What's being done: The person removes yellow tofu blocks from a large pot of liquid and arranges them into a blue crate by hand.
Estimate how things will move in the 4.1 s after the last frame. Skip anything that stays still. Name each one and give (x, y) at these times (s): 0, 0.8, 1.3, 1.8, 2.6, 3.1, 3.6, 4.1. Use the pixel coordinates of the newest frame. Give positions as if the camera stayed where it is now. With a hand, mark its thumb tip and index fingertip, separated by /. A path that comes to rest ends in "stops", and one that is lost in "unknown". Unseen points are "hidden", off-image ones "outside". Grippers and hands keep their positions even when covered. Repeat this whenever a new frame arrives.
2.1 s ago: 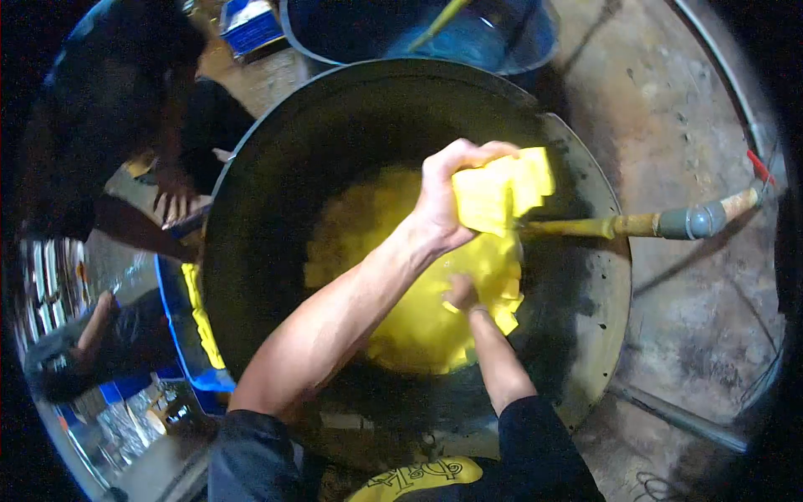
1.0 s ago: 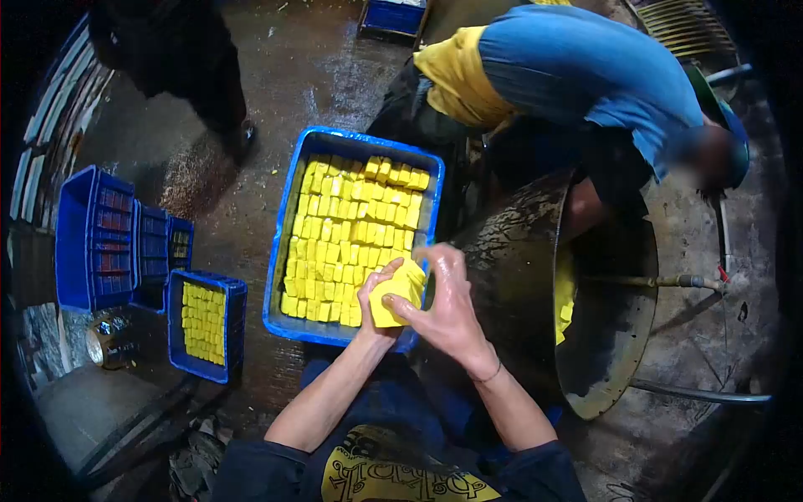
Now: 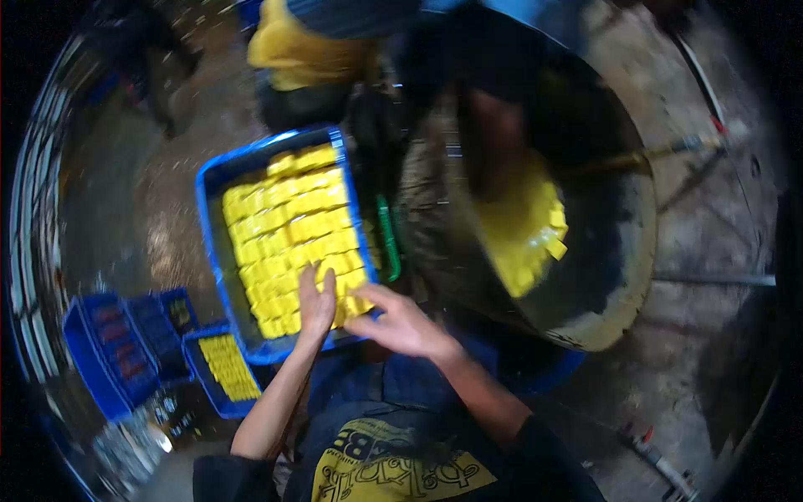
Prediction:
stack of yellow tofu blocks: hidden hidden hidden (521, 218) (530, 185) (529, 157) (599, 128) (536, 139)
left hand: (328, 272)/(321, 266) (473, 270)/(471, 266) (529, 234)/(531, 227) (523, 222)/(520, 218) (509, 176)/(517, 175) (517, 148)/(525, 146) (590, 109)/(603, 111) (498, 139)/(514, 85)
right hand: (353, 326)/(357, 296) (498, 274)/(497, 278) (542, 218)/(540, 224) (518, 190)/(517, 193) (537, 169)/(540, 164) (508, 226)/(515, 210) (470, 275)/(464, 271) (515, 248)/(495, 236)

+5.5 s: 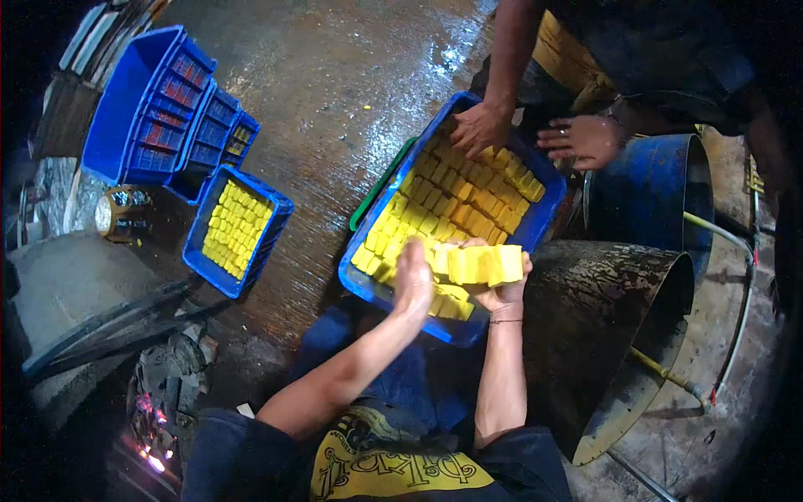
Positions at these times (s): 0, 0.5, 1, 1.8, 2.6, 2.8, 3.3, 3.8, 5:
stack of yellow tofu blocks: (477, 264) (434, 261) (414, 290) hidden hidden hidden hidden hidden hidden
stack of yellow tofu blocks: hidden hidden hidden hidden hidden hidden (559, 323) (579, 310) (611, 323)
left hand: (417, 241)/(419, 242) (455, 308)/(427, 287) (399, 269)/(402, 252) (643, 417)/(649, 414) (524, 366)/(522, 357) (546, 351)/(543, 341) (559, 332)/(560, 320) (583, 302)/(583, 305) (614, 311)/(615, 313)
right hand: (526, 251)/(468, 245) (459, 237)/(423, 241) (407, 276)/(402, 280) (617, 397)/(615, 389) (526, 359)/(523, 358) (551, 361)/(547, 359) (572, 318)/(571, 317) (559, 327)/(564, 322) (560, 355)/(571, 345)

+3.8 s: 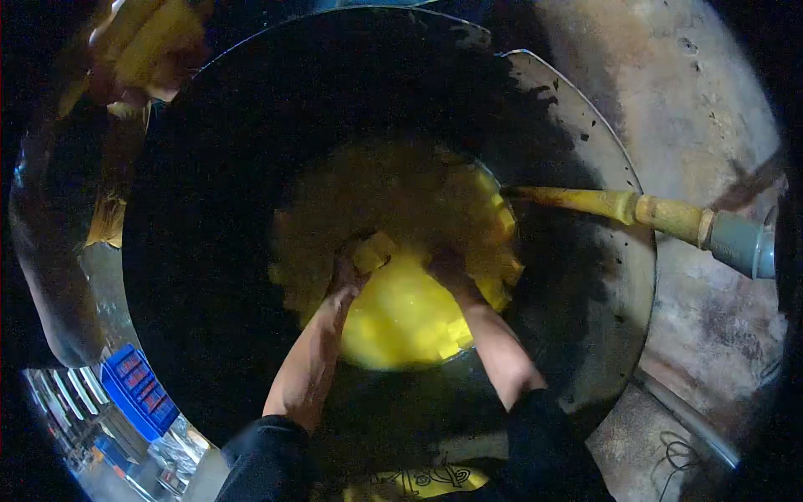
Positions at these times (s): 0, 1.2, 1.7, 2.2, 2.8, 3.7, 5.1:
stack of yellow tofu blocks: (371, 251) (412, 227) (403, 203) outside (151, 461) (201, 412) (179, 430)
left hand: (363, 238)/(376, 234) (388, 214)/(409, 202) (361, 182)/(402, 166) (161, 497)/outside (148, 475)/(134, 453) (185, 426)/(184, 404) (177, 408)/(180, 394)
right hand: (426, 253)/(429, 239) (465, 278)/(468, 253) (481, 260)/(475, 246) (379, 315)/(369, 292) (171, 441)/(154, 437) (416, 305)/(422, 296) (174, 448)/(152, 424)

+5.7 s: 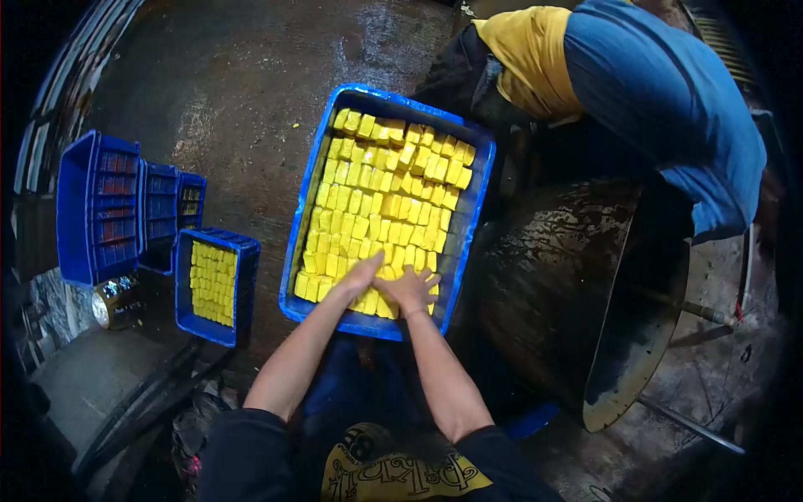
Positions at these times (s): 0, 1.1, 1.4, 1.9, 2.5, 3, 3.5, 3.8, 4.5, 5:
stack of yellow tofu blocks: hidden hidden hidden hidden hidden (588, 286) (592, 277) (598, 270) (704, 304) (588, 276)
pair of yellow tofu blocks: hidden hidden hidden hidden hidden hidden hidden hidden (518, 323) (642, 355)
left hand: (382, 248)/(384, 257) (567, 342)/(565, 338) (523, 346)/(517, 341) (530, 323)/(534, 316) (535, 243)/(528, 234) (568, 253)/(567, 252) (583, 263)/(588, 264) (602, 255)/(604, 256) (713, 286)/(714, 284) (582, 266)/(593, 243)
right hand: (378, 277)/(410, 266) (548, 340)/(547, 333) (534, 341)/(534, 334) (569, 309)/(565, 303) (516, 273)/(521, 262) (590, 286)/(585, 278) (602, 275)/(601, 267) (551, 316)/(555, 310) (512, 320)/(512, 310) (638, 374)/(645, 343)

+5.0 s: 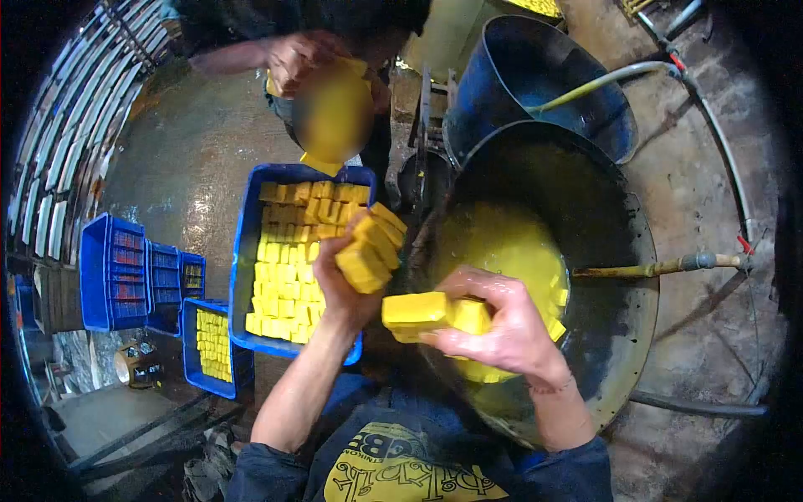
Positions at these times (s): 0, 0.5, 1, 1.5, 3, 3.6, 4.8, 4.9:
stack of yellow tofu blocks: (370, 248) (277, 298) (252, 297) (279, 309) hidden hidden hidden hidden
stack of yellow tofu blocks: hidden hidden hidden hidden (511, 316) (508, 290) (553, 254) (558, 249)
left hand: (340, 238)/(368, 217) (286, 275)/(308, 267) (184, 273)/(200, 269) (270, 306)/(271, 296) (508, 326)/(505, 318) (514, 284)/(509, 282) (545, 237)/(556, 239) (547, 234)/(560, 233)
right hand: (432, 342)/(440, 301) (264, 300)/(283, 238) (240, 285)/(271, 279) (273, 299)/(287, 283) (537, 303)/(540, 304) (536, 291)/(538, 285) (527, 335)/(534, 323) (533, 329)/(534, 319)

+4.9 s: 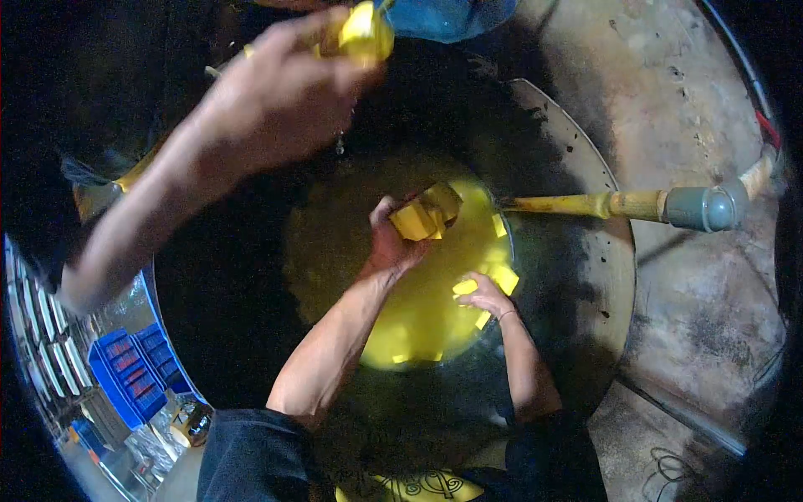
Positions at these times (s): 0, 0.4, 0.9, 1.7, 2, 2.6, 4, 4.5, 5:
stack of yellow tofu blocks: (425, 212) (418, 239) (120, 392) (171, 378) (184, 391) (197, 403) (190, 351) (237, 346) hidden
pair of yellow tofu blocks: (465, 287) (421, 292) (189, 425) hidden hidden hidden hidden hidden hidden
left hand: (394, 200)/(423, 185) (361, 196)/(445, 167) (108, 415)/(108, 363) (152, 399)/(159, 368) (167, 412)/(170, 371) (182, 425)/(179, 390) (174, 333)/(196, 321) (223, 328)/(237, 334) (177, 413)/(163, 398)
right hand: (460, 301)/(464, 283) (427, 290)/(417, 271) (199, 439)/(170, 397) (427, 355)/(424, 341) (416, 340)/(415, 330) (381, 305)/(383, 296) (172, 360)/(180, 350) (223, 342)/(243, 332) (216, 481)/(205, 459)

